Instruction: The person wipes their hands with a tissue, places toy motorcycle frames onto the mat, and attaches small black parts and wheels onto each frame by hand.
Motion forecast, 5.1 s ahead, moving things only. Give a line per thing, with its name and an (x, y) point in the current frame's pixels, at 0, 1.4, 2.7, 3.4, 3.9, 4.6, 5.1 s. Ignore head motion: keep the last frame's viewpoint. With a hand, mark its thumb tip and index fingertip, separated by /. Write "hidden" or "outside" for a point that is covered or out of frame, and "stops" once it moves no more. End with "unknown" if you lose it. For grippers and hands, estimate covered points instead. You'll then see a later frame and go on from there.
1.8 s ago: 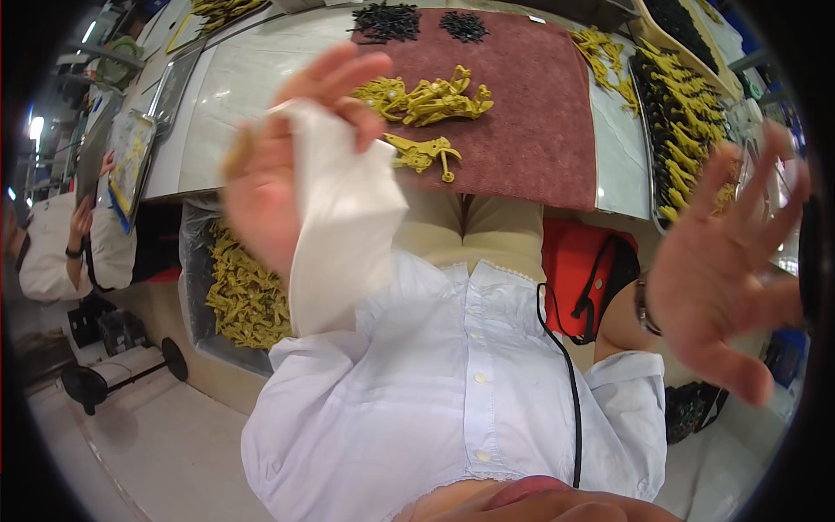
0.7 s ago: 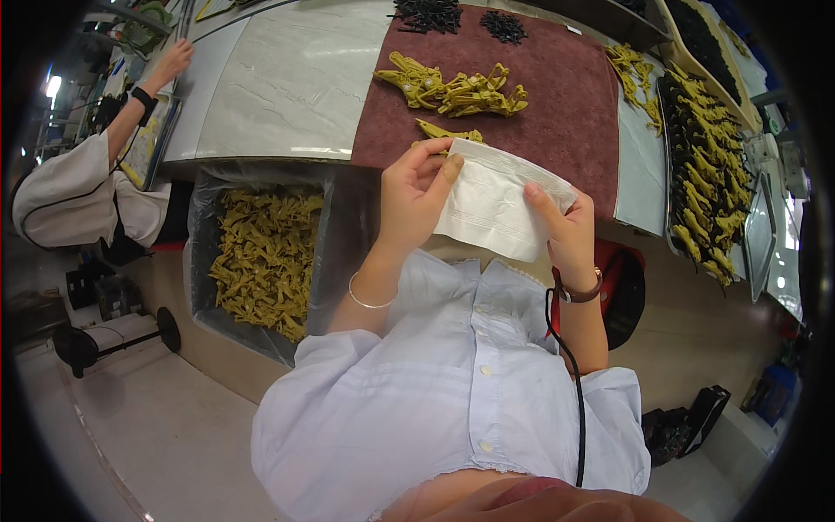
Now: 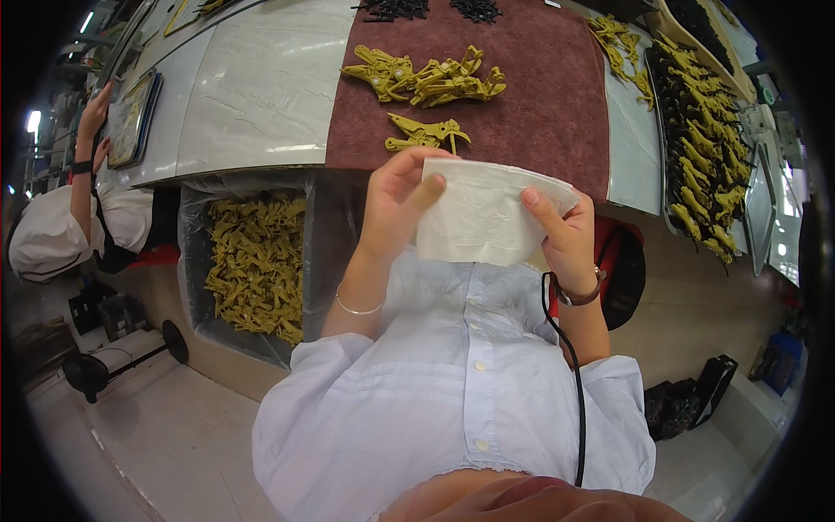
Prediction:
white tissue: (485, 211) (553, 514) (530, 476) (550, 302) (530, 284) (629, 488) (571, 497)
left hand: (432, 164)/(441, 155) outside outside/(560, 496) (535, 288)/(550, 236) (514, 305)/(523, 256) outside/(475, 521) (589, 477)/(627, 413)
right hand: (527, 196)/(515, 188) (562, 479)/(560, 502) (603, 497)/(620, 502) (562, 414)/(581, 283) (553, 306)/(582, 253) (588, 491)/(572, 502) (581, 450)/(560, 454)

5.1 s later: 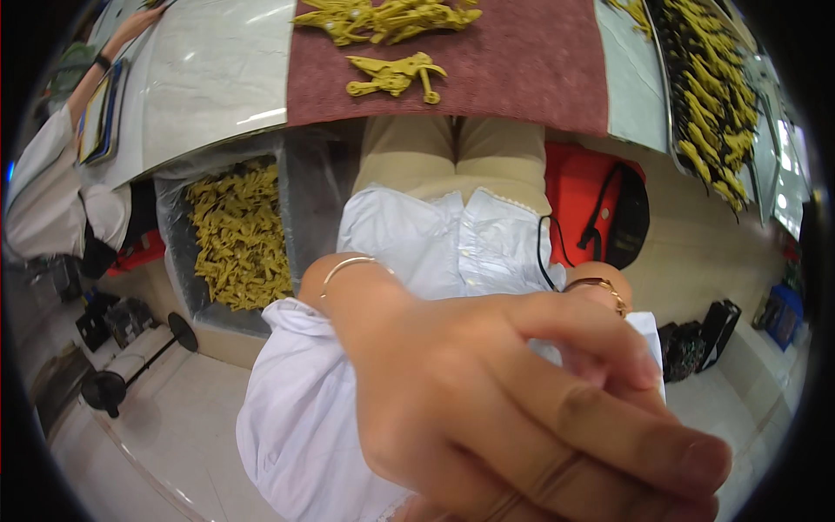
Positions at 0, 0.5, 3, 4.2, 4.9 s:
white tissue: (582, 513) (502, 517) outside outside outside
left hand: outside/(664, 471) outside/(657, 509) outside outside outside
right hand: (595, 437)/(572, 443) (581, 467)/(574, 454) outside/(675, 519) (608, 494)/(617, 490) (606, 490)/(623, 505)

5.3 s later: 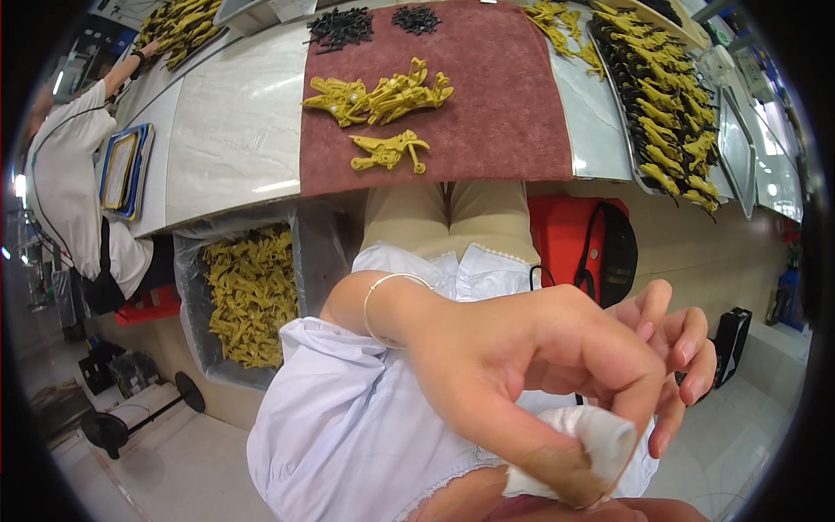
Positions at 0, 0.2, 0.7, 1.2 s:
white tissue: (584, 450) (585, 330) (350, 311) hidden
left hand: (530, 498)/(570, 489) (580, 362)/(611, 328) (352, 295)/(355, 299) (397, 362)/(397, 348)
right hand: (622, 444)/(633, 483) (631, 416)/(656, 428) (625, 269)/(613, 219) (606, 259)/(585, 220)

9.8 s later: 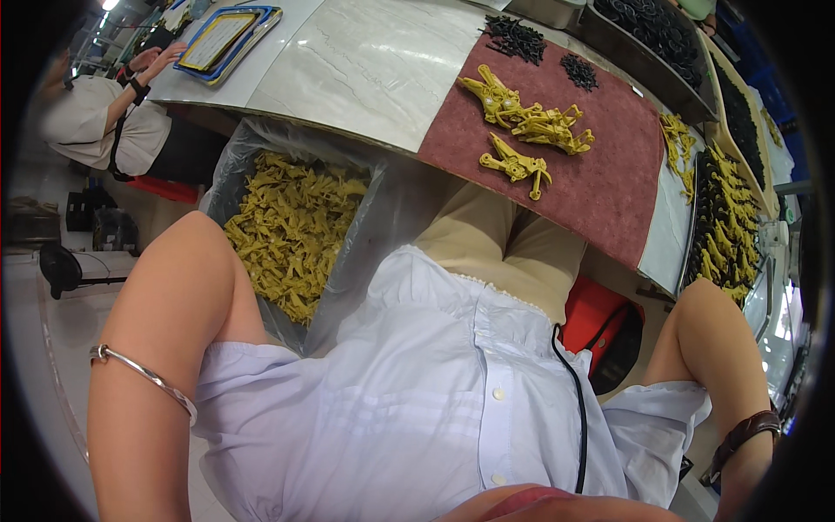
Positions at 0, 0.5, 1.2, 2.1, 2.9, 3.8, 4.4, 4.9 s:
bunch of yellow toy frames: hidden hidden hidden hidden hidden (310, 188) (638, 180) (612, 175)
yellow toy motorcycle frame: hidden hidden hidden hidden hidden hidden (608, 116) (459, 118)

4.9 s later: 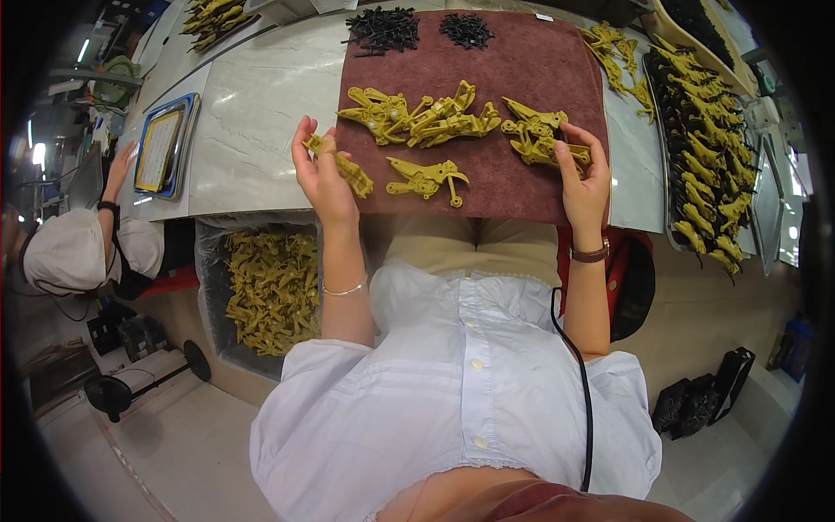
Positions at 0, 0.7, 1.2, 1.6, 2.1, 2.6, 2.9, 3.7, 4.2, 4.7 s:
yellow toy motorcycle frame: (428, 179) (428, 179) (454, 186) (460, 173) (465, 171) (459, 169) (469, 175) (528, 41) (548, 36) (553, 40)
yellow toy motorcycle frame: (343, 167) (356, 146) stops
left hand: (331, 137)/(315, 116) (422, 204)/(430, 164) (449, 207)/(454, 169) (450, 173)/(444, 139) (453, 162)/(456, 153) (451, 166)/(441, 139) (451, 166)/(454, 150) (518, 42)/(508, 25) (539, 36)/(523, 19) (541, 48)/(531, 28)
right hand: (560, 146)/(567, 129) (545, 167)/(565, 138) (511, 195)/(480, 179) (489, 214)/(490, 197) (486, 219)/(486, 205) (484, 200)/(481, 174) (499, 193)/(499, 168) (623, 135)/(625, 106) (613, 104)/(616, 76) (598, 66)/(591, 46)

